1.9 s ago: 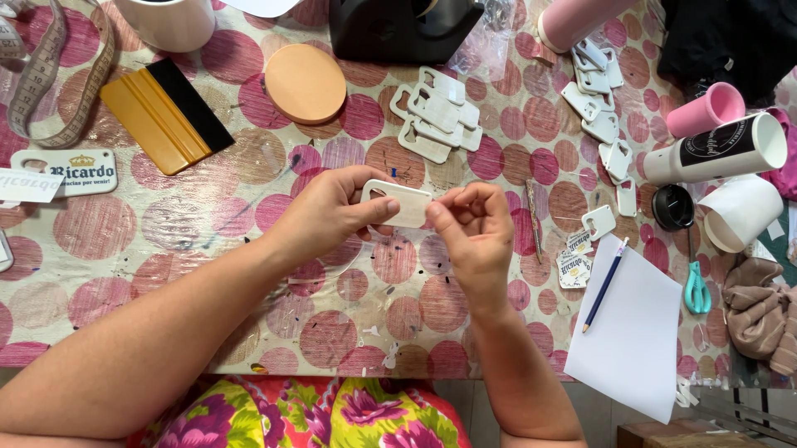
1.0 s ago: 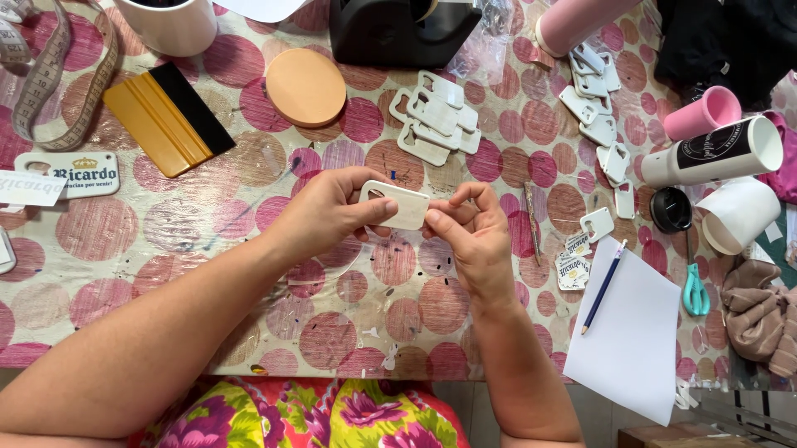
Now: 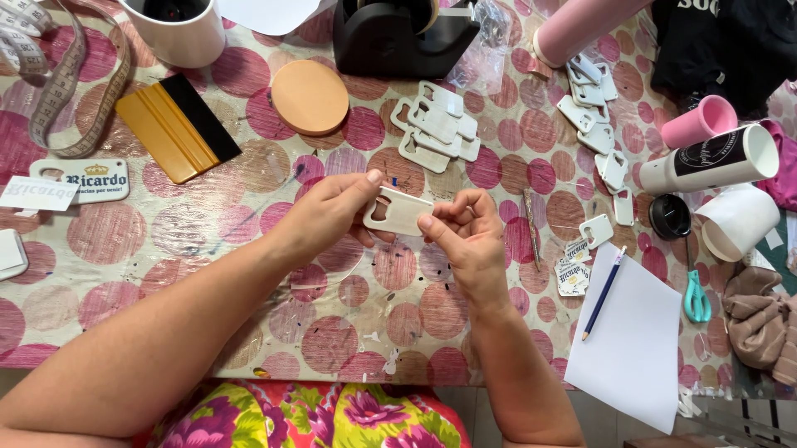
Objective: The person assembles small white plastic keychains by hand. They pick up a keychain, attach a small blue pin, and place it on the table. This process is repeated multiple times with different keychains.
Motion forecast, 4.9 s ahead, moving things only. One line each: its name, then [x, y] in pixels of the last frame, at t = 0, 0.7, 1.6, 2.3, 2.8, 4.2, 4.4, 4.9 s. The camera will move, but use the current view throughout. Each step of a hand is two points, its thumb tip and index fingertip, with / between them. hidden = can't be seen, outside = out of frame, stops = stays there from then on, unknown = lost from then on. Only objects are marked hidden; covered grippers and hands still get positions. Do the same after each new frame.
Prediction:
white plastic bottle-opener keychain: [398, 213] [401, 211] [402, 212] hidden hidden [431, 152] [433, 154] [425, 160]
left hand: [378, 172]/[398, 193] [393, 213]/[400, 199] [402, 216]/[402, 214] [397, 35]/[395, 31] [444, 33]/[435, 37] [436, 163]/[433, 160] [439, 167]/[441, 161] [436, 164]/[432, 161]
right hand: [427, 217]/[457, 209] [426, 218]/[457, 211] [427, 219]/[457, 216] outside/[447, 7] [475, 40]/[477, 46] [450, 160]/[476, 167] [452, 160]/[477, 169] [440, 165]/[464, 172]

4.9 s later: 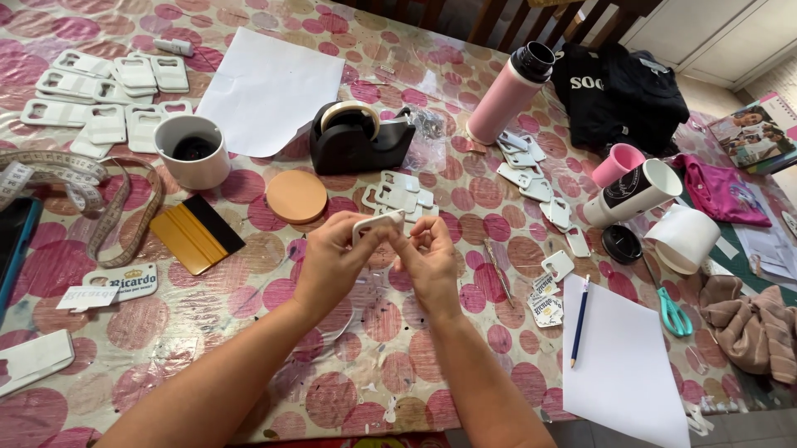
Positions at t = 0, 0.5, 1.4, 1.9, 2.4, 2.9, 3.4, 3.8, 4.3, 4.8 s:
white plastic bottle-opener keychain: [377, 228] [375, 235] [394, 261] [399, 201] stops
white plastic bottle-opener keychain: [513, 174] [513, 174] [513, 174] [513, 174] [507, 178] [503, 181] [500, 185] [472, 239] [443, 314] [427, 296]
left hand: [384, 229]/[383, 227] [383, 232]/[374, 236] [393, 269]/[388, 268] [386, 260]/[378, 221] [387, 257]/[385, 229] [389, 257]/[389, 235] [388, 259]/[391, 238] [404, 276]/[409, 245] [431, 315]/[435, 293] [416, 302]/[417, 277]
right hand: [391, 230]/[412, 233] [391, 251]/[386, 244] [396, 261]/[397, 260] [424, 183]/[428, 178] [515, 194]/[516, 187] [493, 188]/[507, 175] [484, 199]/[506, 171] [491, 231]/[493, 236] [453, 342]/[464, 330] [537, 316]/[543, 308]

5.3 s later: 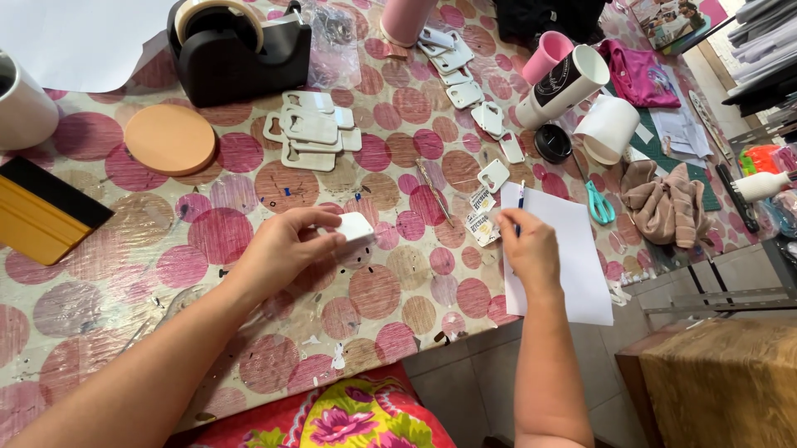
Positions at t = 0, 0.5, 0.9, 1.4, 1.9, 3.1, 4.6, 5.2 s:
white plastic bottle-opener keychain: [345, 231] [308, 196] [290, 179] [278, 174] [281, 198] [267, 185] [268, 192] [272, 194]
small printed Ricardo paper label: [494, 218] [432, 184] [337, 140] [343, 147] [341, 152] [310, 187] [291, 197] [292, 198]
left hand: [343, 245]/[345, 226] [308, 191]/[313, 206] [316, 200]/[316, 188] [314, 205]/[305, 190] [267, 178]/[280, 192] [263, 191]/[269, 165] [277, 203]/[273, 178] [275, 202]/[270, 176]
right hand: [500, 217]/[499, 217] [451, 186]/[447, 176] [350, 149]/[360, 120] [356, 153]/[356, 149] [351, 156]/[353, 145] [331, 183]/[330, 179] [332, 175]/[344, 168] [316, 194]/[333, 183]

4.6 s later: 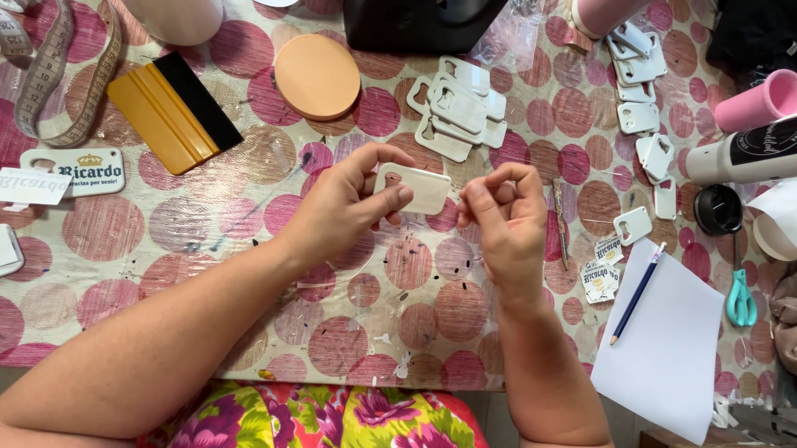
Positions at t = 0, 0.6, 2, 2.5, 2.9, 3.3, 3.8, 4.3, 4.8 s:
right hand: [477, 184]/[492, 179] [449, 197]/[471, 190] [442, 200]/[475, 187] stops

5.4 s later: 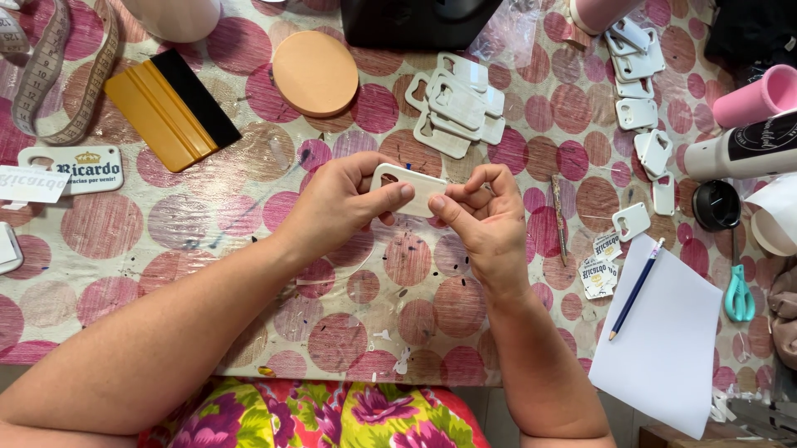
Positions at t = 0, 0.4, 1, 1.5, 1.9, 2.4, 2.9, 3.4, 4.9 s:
white plastic bottle-opener keychain: [408, 189] [409, 190] hidden hidden hidden [442, 101] [450, 139] [455, 142] [463, 191]
small printed Ricardo paper label: [420, 193] [421, 194] hidden hidden hidden [462, 103] [468, 142] hidden hidden
left hand: [406, 191]/[410, 177] [406, 191]/[409, 179] [429, 124]/[419, 117] [436, 22]/[432, 8] outside [465, 113]/[455, 112] [465, 157]/[465, 154] [468, 163]/[477, 156] [460, 216]/[465, 209]
right hand: [436, 197]/[471, 187] [436, 197]/[472, 187] [520, 33]/[523, 31] outside outside [524, 111]/[571, 68] [483, 156]/[507, 148] [480, 152]/[504, 148] [482, 208]/[480, 200]

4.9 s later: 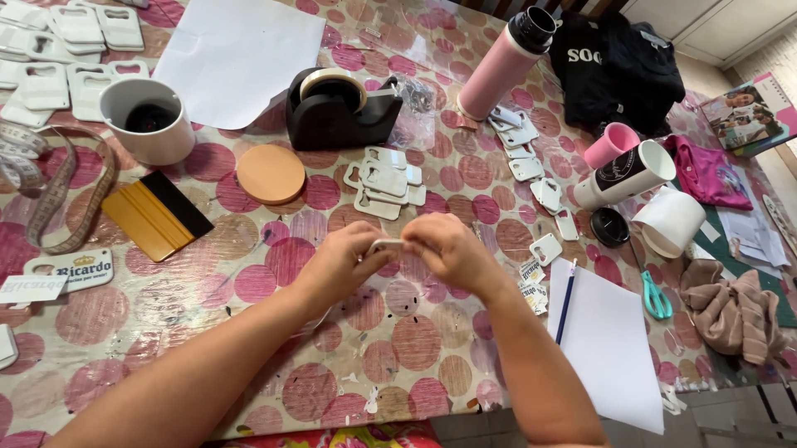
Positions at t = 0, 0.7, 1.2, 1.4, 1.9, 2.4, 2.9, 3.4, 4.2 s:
white plastic bottle-opener keychain: [391, 241] [389, 177] stops
white plastic bottle-opener keychain: hidden hidden [512, 169] [422, 249] [391, 270] [382, 271] [380, 269] [375, 269] [367, 256]
small printed Ricardo paper label: hidden hidden hidden hidden [533, 295] [530, 299] [531, 297] [496, 259] [378, 256]
left hand: [389, 258]/[392, 253] [383, 249]/[380, 215] [388, 250]/[384, 218] [412, 283]/[408, 228] [386, 280]/[387, 262] [379, 277]/[383, 263] [376, 278]/[379, 265] [373, 273]/[379, 260] [362, 264]/[368, 245]
right hand: [404, 249]/[402, 244] [500, 153]/[505, 148] [529, 163]/[531, 164] [445, 251]/[447, 245] [525, 308]/[535, 295] [519, 310]/[530, 297] [528, 311]/[527, 302] [505, 262]/[501, 232] [383, 257]/[400, 240]

